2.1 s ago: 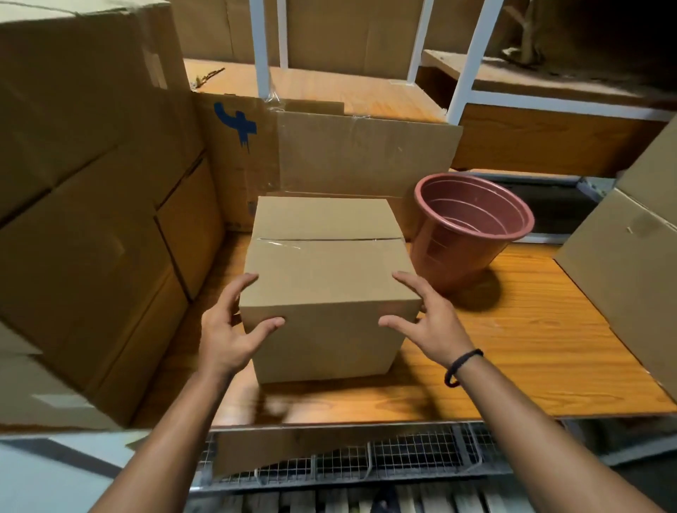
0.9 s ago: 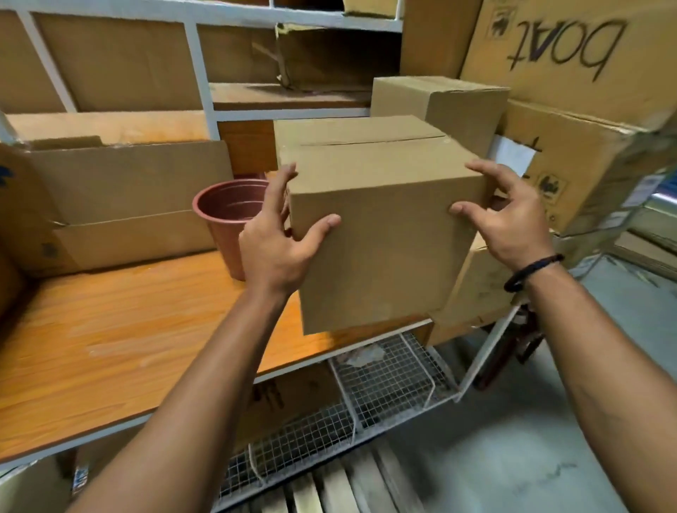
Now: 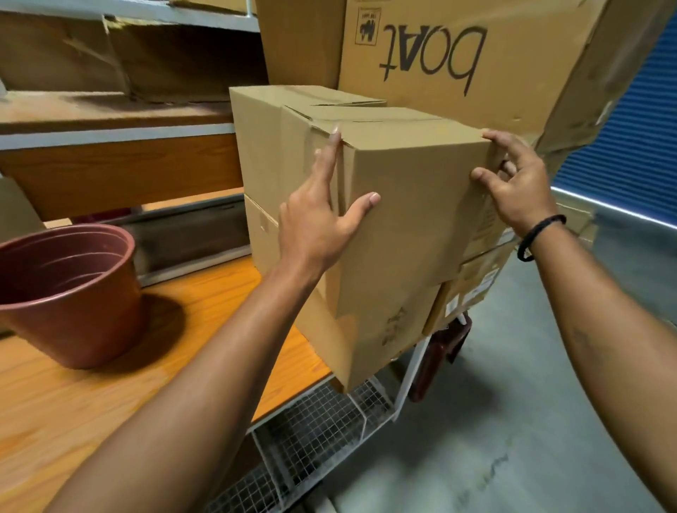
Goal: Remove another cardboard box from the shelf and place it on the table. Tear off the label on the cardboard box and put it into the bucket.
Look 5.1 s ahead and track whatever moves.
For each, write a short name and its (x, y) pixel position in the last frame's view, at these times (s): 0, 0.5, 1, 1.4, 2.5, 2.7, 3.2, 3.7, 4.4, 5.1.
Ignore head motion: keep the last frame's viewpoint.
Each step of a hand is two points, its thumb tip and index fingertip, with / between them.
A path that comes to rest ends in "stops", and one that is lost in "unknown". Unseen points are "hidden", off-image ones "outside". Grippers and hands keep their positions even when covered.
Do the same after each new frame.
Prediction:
plain cardboard box: (386, 201) (398, 192) (404, 189) (412, 188) hidden hidden hidden hidden hidden hidden
red plastic bucket: (66, 294) (66, 294) (66, 294) (66, 294) (66, 294) (66, 294) (60, 286) outside outside outside
left hand: (378, 191)/(327, 124) (388, 246)/(341, 184) (393, 257)/(342, 200) (337, 263)/(291, 215) outside outside (2, 322)/outside outside outside unknown
right hand: (472, 169)/(479, 132) (409, 190)/(447, 126) (408, 203)/(450, 142) (331, 292)/(349, 220) outside outside (65, 286)/(103, 257) outside/(16, 303) outside unknown

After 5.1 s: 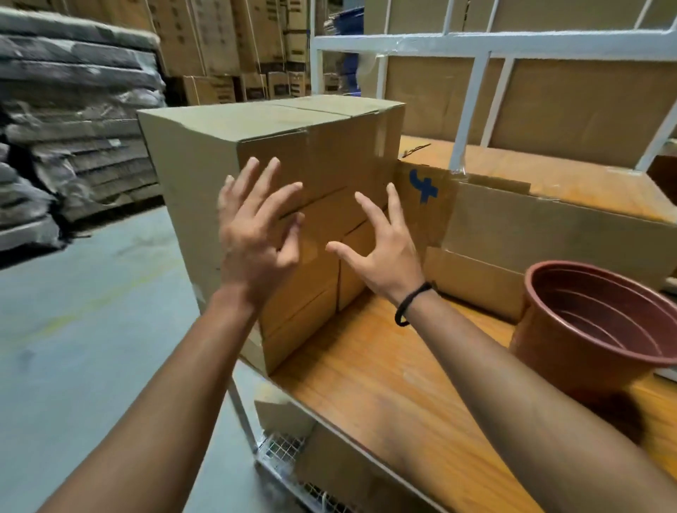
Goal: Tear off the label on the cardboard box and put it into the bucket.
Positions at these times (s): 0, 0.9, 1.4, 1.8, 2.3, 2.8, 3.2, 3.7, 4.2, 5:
taped cardboard box: (227, 185) (221, 192) (289, 210) (451, 309) (450, 388) (433, 368) (436, 370) (435, 373) (436, 382) (424, 345)
left hand: (297, 215)/(295, 182) (205, 203)/(163, 164) (265, 243)/(213, 181) (406, 344)/(365, 270) (407, 431)/(356, 347) (372, 398)/(341, 337) (378, 392)/(359, 336) (367, 398)/(350, 349) (377, 337)/(352, 293) (404, 371)/(393, 336)
right hand: (328, 241)/(357, 191) (233, 163)/(262, 129) (339, 216)/(377, 174) (548, 366)/(592, 318) (521, 458)/(556, 418) (502, 475)/(527, 433) (472, 433)/(499, 343) (438, 387)/(442, 295) (467, 319)/(482, 260) (474, 337)/(505, 280)

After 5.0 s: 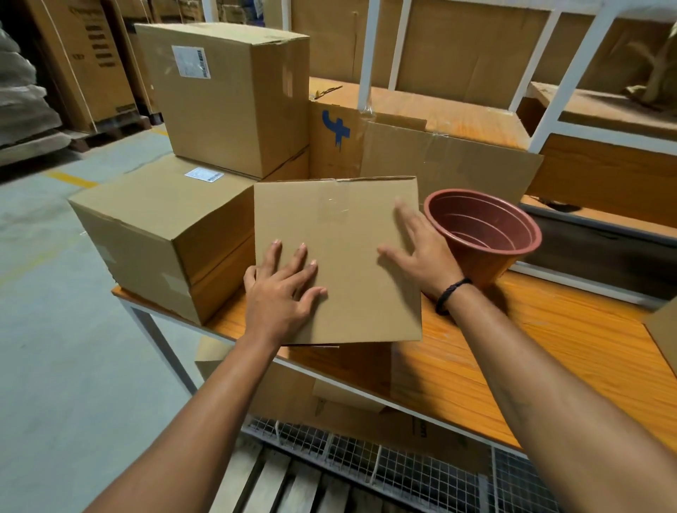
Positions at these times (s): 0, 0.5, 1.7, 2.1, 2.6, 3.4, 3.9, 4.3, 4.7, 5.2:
taped cardboard box: (338, 261) (345, 255) (350, 272) (343, 273) (337, 293) (340, 283) (356, 284) (339, 297) (338, 304) (335, 294)
white barcode label: hidden hidden hidden hidden hidden (305, 221) (354, 217) (384, 244) (385, 253) (386, 254)
left hand: (323, 284)/(312, 259) (301, 316)/(287, 263) (290, 344)/(271, 301) (277, 312)/(262, 273) (288, 312)/(275, 273) (310, 298)/(294, 243) (310, 320)/(291, 273) (313, 317)/(310, 278) (334, 292)/(325, 280) (359, 254)/(364, 241)
right hand: (377, 247)/(399, 198) (379, 268)/(396, 228) (336, 296)/(337, 243) (374, 315)/(393, 253) (383, 347)/(422, 287) (379, 336)/(397, 277) (373, 314)/(391, 240) (376, 345)/(429, 279) (386, 345)/(418, 294) (406, 263)/(399, 251)

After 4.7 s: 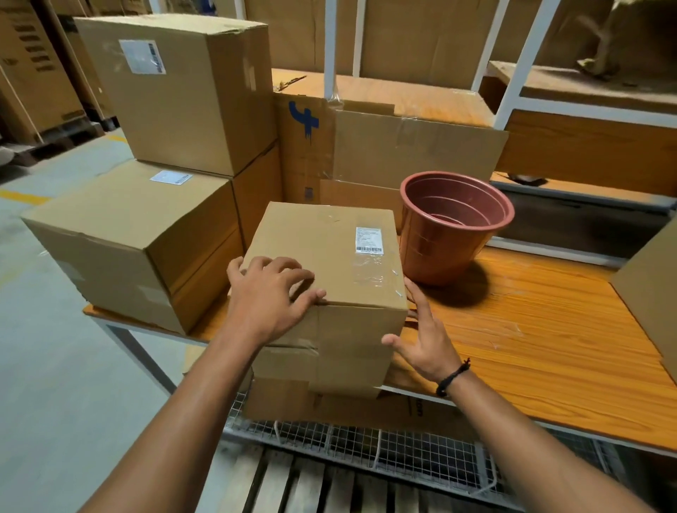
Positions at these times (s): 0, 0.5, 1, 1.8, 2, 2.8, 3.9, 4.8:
white barcode label: (368, 240) (369, 241) (369, 241) (367, 242) (368, 242) (376, 248) (399, 218) (427, 217)
left hand: (322, 284)/(311, 274) (342, 243)/(345, 230) (340, 242)/(345, 230) (342, 242)/(346, 229) (342, 242)/(346, 229) (340, 243)/(345, 231) (341, 243)/(346, 232) (408, 211)/(403, 208)
right hand: (379, 330)/(405, 277) (390, 248)/(381, 236) (390, 228)/(384, 230) (361, 243)/(366, 229) (375, 226)/(348, 229) (382, 253)/(374, 238) (399, 215)/(402, 205) (430, 227)/(438, 218)

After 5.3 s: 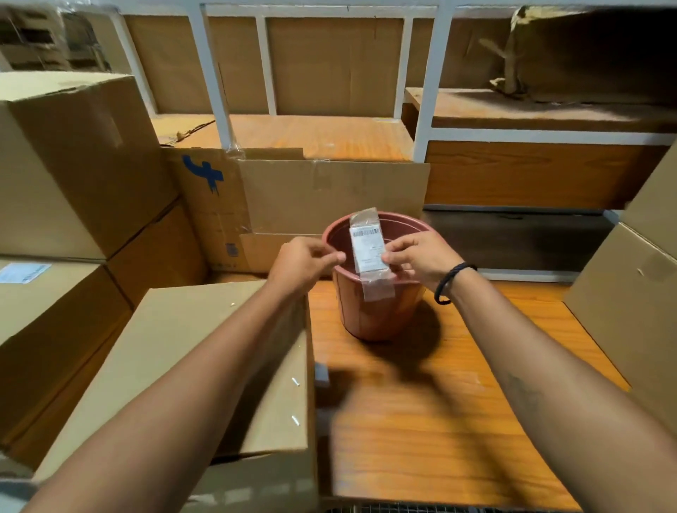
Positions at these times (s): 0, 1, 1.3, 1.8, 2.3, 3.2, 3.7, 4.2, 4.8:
taped cardboard box: (201, 391) (201, 391) (201, 391) (194, 419) (184, 416) (198, 358) (228, 393) (206, 426) (261, 484)
left hand: (343, 253)/(337, 255) (314, 277)/(308, 265) (231, 318)/(228, 306) (102, 496)/(138, 392) (102, 477)/(29, 431) (108, 372)/(102, 333) (131, 389)/(151, 355) (132, 458)/(124, 408) outside/(180, 459)
right hand: (384, 261)/(381, 258) (346, 260)/(353, 242) (257, 367)/(268, 308) (253, 356)/(266, 329) (238, 458)/(251, 390) (247, 391)/(279, 312) (276, 367)/(306, 314) (271, 466)/(298, 380) outside/(367, 448)

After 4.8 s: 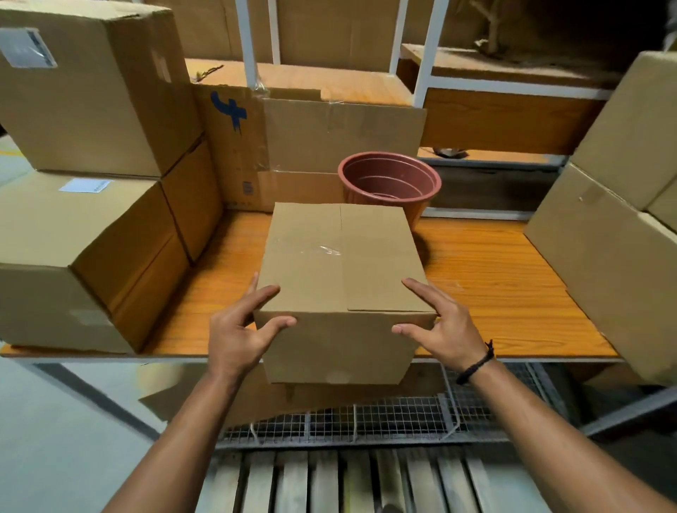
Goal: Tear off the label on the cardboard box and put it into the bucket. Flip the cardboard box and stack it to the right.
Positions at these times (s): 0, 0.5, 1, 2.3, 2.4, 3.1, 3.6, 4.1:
taped cardboard box: (342, 291) (518, 295) (603, 285) (543, 212) (545, 212) (463, 234) stops
left hand: (297, 318)/(279, 287) (478, 314)/(457, 274) (588, 298)/(558, 264) (538, 220)/(530, 188) (536, 218)/(528, 187) (451, 205)/(434, 189) (152, 244)/(123, 236) (103, 272)/(57, 251)
right hand: (393, 330)/(403, 279) (584, 345)/(603, 296) (673, 320)/outside (582, 233)/(583, 201) (583, 230)/(583, 199) (479, 224)/(483, 185) (274, 253)/(266, 212) (168, 255)/(156, 212)

